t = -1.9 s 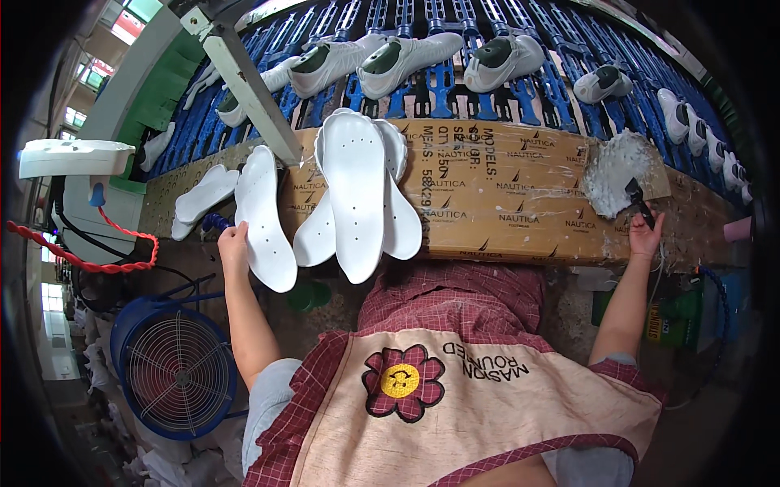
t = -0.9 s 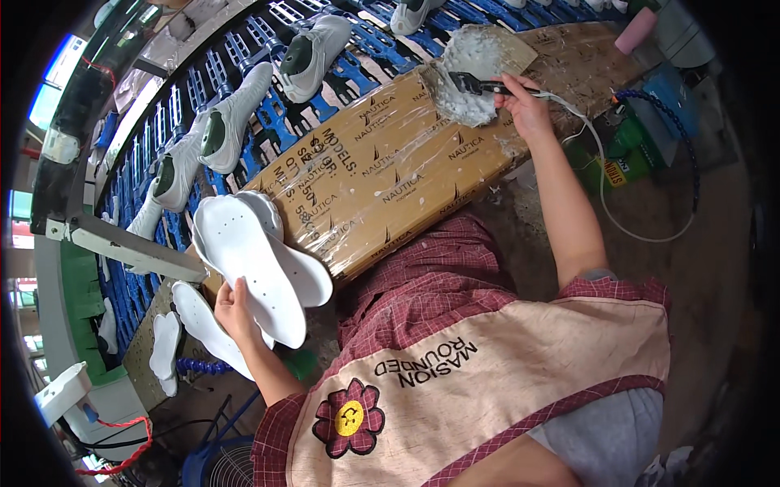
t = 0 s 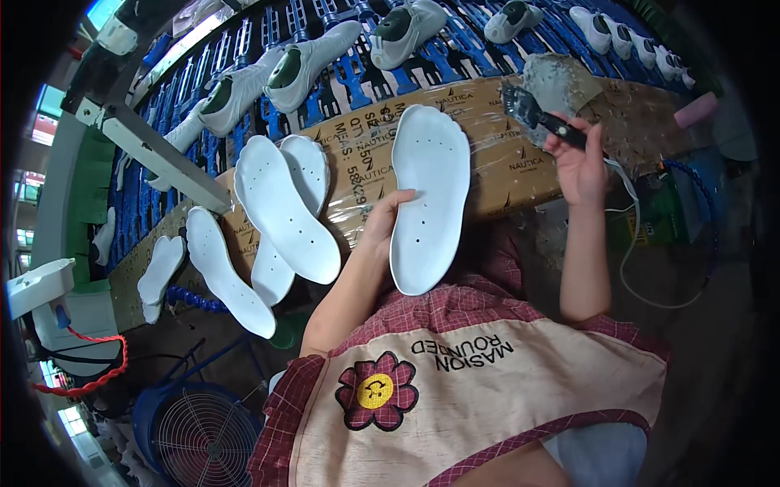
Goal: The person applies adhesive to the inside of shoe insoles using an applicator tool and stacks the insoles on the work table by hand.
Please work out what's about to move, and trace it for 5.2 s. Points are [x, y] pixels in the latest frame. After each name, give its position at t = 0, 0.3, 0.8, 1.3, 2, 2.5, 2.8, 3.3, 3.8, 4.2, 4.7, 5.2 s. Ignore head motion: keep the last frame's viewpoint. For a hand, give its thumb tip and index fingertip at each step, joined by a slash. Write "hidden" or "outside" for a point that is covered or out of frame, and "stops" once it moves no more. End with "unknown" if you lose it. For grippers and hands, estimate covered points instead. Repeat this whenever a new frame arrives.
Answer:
black glue applicator brush with tube: [546, 119] [497, 138] [475, 155] [431, 209] [400, 239] [394, 271] [401, 289] [440, 252] [459, 227] [478, 226] [463, 195] [421, 187]
white perforated shoe insole: [429, 198] [440, 201] [429, 179] [394, 149] [364, 141] [334, 141] [323, 140] [320, 130] [348, 120] [367, 129] [360, 164] [334, 186]
left hand: [397, 193]/[405, 190] [388, 195]/[452, 194] [382, 184]/[445, 178] [377, 189]/[414, 169] [342, 176]/[405, 149] [278, 160]/[340, 102] [264, 153]/[340, 91] [236, 180]/[320, 87] [242, 155]/[342, 84] [287, 111]/[368, 97] [301, 124]/[360, 135] [260, 170]/[321, 168]
right hand: [591, 136]/[568, 133] [546, 142]/[523, 142] [488, 167]/[491, 153] [433, 219]/[434, 217] [399, 304]/[393, 301] [394, 306]/[398, 308] [402, 304]/[403, 305] [434, 295]/[437, 298] [458, 279]/[462, 279] [462, 245]/[471, 244] [486, 256]/[502, 249] [447, 249]/[458, 244]

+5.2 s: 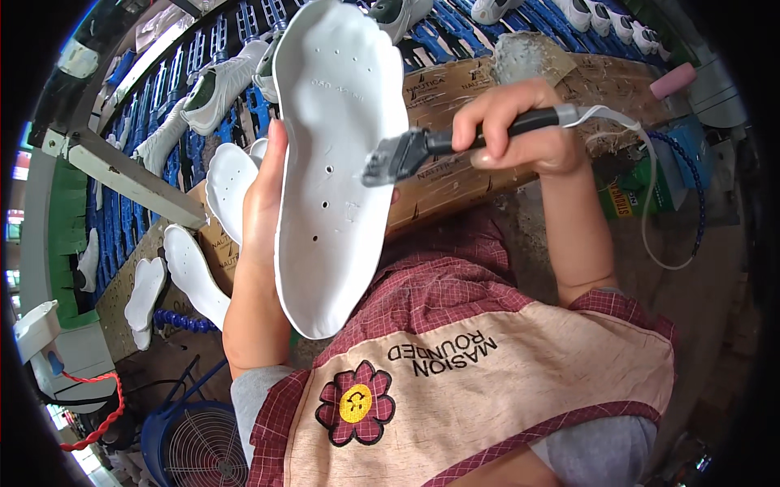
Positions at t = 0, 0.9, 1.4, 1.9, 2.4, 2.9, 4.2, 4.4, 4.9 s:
black glue applicator brush with tube: [457, 141] [482, 110] [384, 160] [336, 233] [339, 295] [362, 324] [384, 245] [398, 236] [370, 233]
white perforated shoe insole: [335, 168] [347, 162] [347, 155] [343, 144] [323, 157] [288, 164] [282, 134] [291, 127] [301, 134]
left hand: [277, 137]/[333, 141] [282, 159]/[359, 118] [279, 182]/[328, 136] [321, 193]/[351, 152] [321, 199]/[335, 164] [223, 218]/[287, 150] [161, 204]/[189, 161] [160, 196]/[193, 144] [173, 154]/[236, 114]
right hand: [487, 199]/[500, 191] [490, 138]/[503, 132] [361, 190]/[367, 177] [332, 247]/[332, 249] [343, 312]/[341, 313] [369, 362]/[363, 367] [378, 275]/[373, 270] [402, 281]/[397, 275] [374, 281]/[384, 275]

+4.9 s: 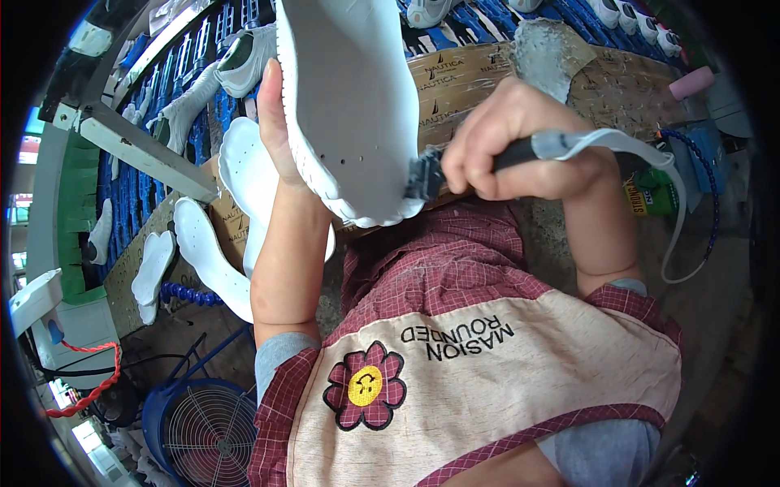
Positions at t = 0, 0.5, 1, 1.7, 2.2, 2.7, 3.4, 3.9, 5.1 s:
black glue applicator brush with tube: [478, 163] [479, 167] [465, 143] [542, 157] [594, 94] [559, 112] [540, 113] [564, 93] [460, 121]
white perforated shoe insole: [351, 95] [357, 122] [346, 159] [328, 160] [317, 145] hidden hidden hidden hidden
white perforated shoe insole: [253, 183] [253, 183] [253, 183] [253, 183] [253, 183] [253, 183] [266, 201] [304, 151] [408, 151]
left hand: [258, 75]/[320, 53] [267, 78]/[314, 64] [274, 112]/[326, 106] [235, 174]/[289, 136] [237, 177]/[284, 124] unknown
right hand: [478, 207]/[487, 203] [490, 209]/[500, 202] [505, 218]/[515, 204] [570, 197]/[562, 182] [614, 112]/[606, 111] [579, 121]/[571, 124] [560, 122]/[551, 125] [593, 116]/[580, 114] [455, 134]/[459, 123]

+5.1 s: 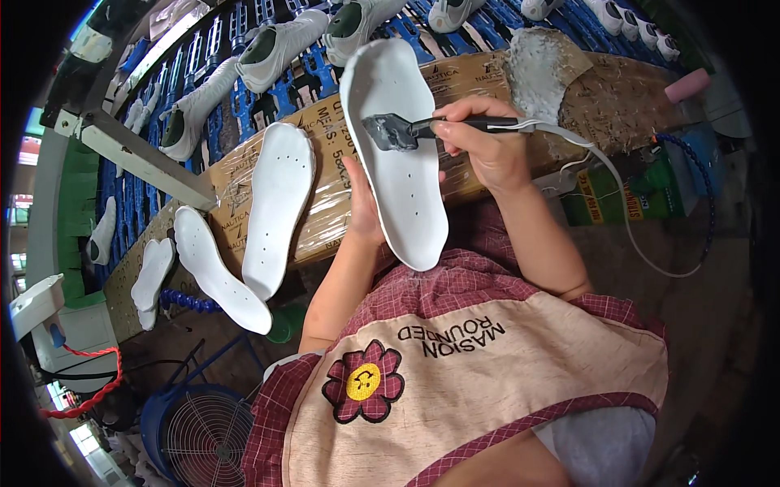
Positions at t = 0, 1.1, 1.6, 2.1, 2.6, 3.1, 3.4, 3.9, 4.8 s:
black glue applicator brush with tube: [441, 125] [388, 200] [387, 233] [400, 241] [414, 222] [439, 192] [470, 198] [456, 139] [494, 147]
white perforated shoe insole: [399, 156] [350, 129] [315, 134] [298, 133] [297, 125] [324, 117] [349, 122] [359, 141] [341, 149]
left hand: [336, 167]/[407, 147] [307, 168]/[371, 124] [277, 145]/[326, 90] [218, 173]/[273, 85] [206, 162]/[281, 67] [220, 120]/[320, 49] [278, 78]/[347, 60] [295, 82]/[350, 87] [268, 139]/[301, 122]
right hand: [437, 140]/[440, 128] [375, 268]/[371, 272] [385, 292]/[383, 294] [406, 283]/[408, 281] [427, 243]/[426, 243] [445, 221]/[451, 222] [470, 234]/[479, 230] [472, 185]/[487, 176] [516, 165]/[508, 153]

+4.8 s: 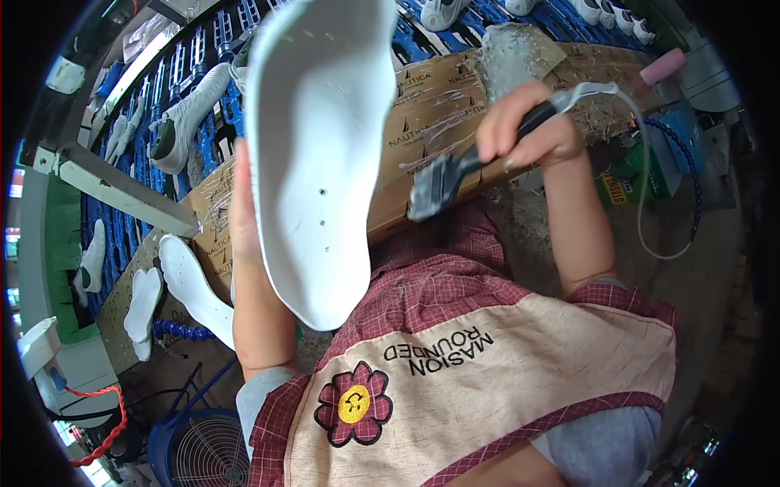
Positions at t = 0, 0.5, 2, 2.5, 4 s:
black glue applicator brush with tube: [485, 152] [470, 105] [364, 259] [383, 247] [451, 162]
white perforated shoe insole: [317, 164] [361, 142] [284, 160] [264, 143] [311, 137]
left hand: [237, 158]/[274, 138] [302, 161]/[375, 135] [214, 203]/[295, 106] [183, 202]/[249, 86] [227, 106]/[286, 66]
right hand: [510, 170]/[500, 158] [500, 131]/[509, 125] [372, 336]/[367, 337] [404, 294]/[407, 301] [449, 192]/[458, 180]

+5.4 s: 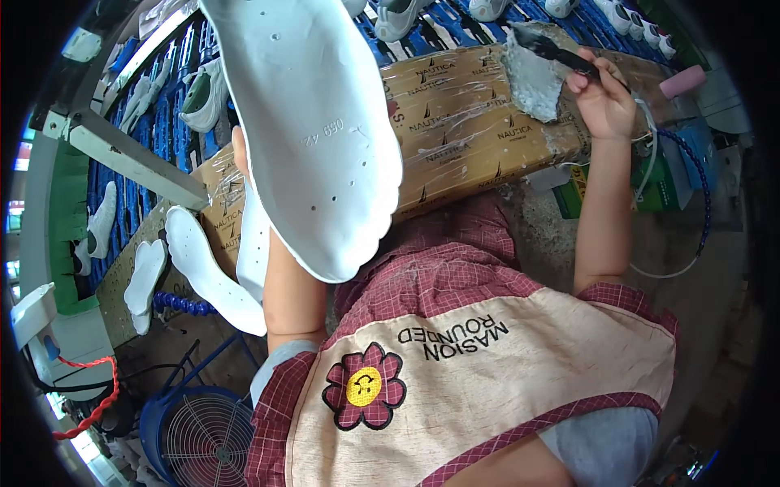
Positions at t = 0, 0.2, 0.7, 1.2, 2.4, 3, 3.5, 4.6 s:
black glue applicator brush with tube: [567, 58] [585, 80] [572, 97] [581, 95] [557, 90] [550, 98] [553, 101] [558, 98]
white perforated shoe insole: [317, 128] [294, 139] [113, 172] hidden hidden hidden hidden hidden
white perforated shoe insole: [256, 219] [256, 219] [256, 219] [256, 219] [229, 203] [239, 221] [165, 259] [174, 317]
white perforated shoe insole: [207, 275] [207, 275] [207, 275] [207, 275] [207, 275] [207, 275] [207, 275] [200, 294]
left hand: [243, 137]/[298, 91] [220, 157]/[298, 80] [83, 245]/[82, 148] unknown
right hand: [601, 85]/[588, 73] [605, 96]/[594, 91] [594, 112]/[585, 111] [606, 108]/[597, 108] [584, 102]/[572, 98] [582, 114]/[569, 112] [585, 115]/[572, 115] [587, 113]/[577, 112]

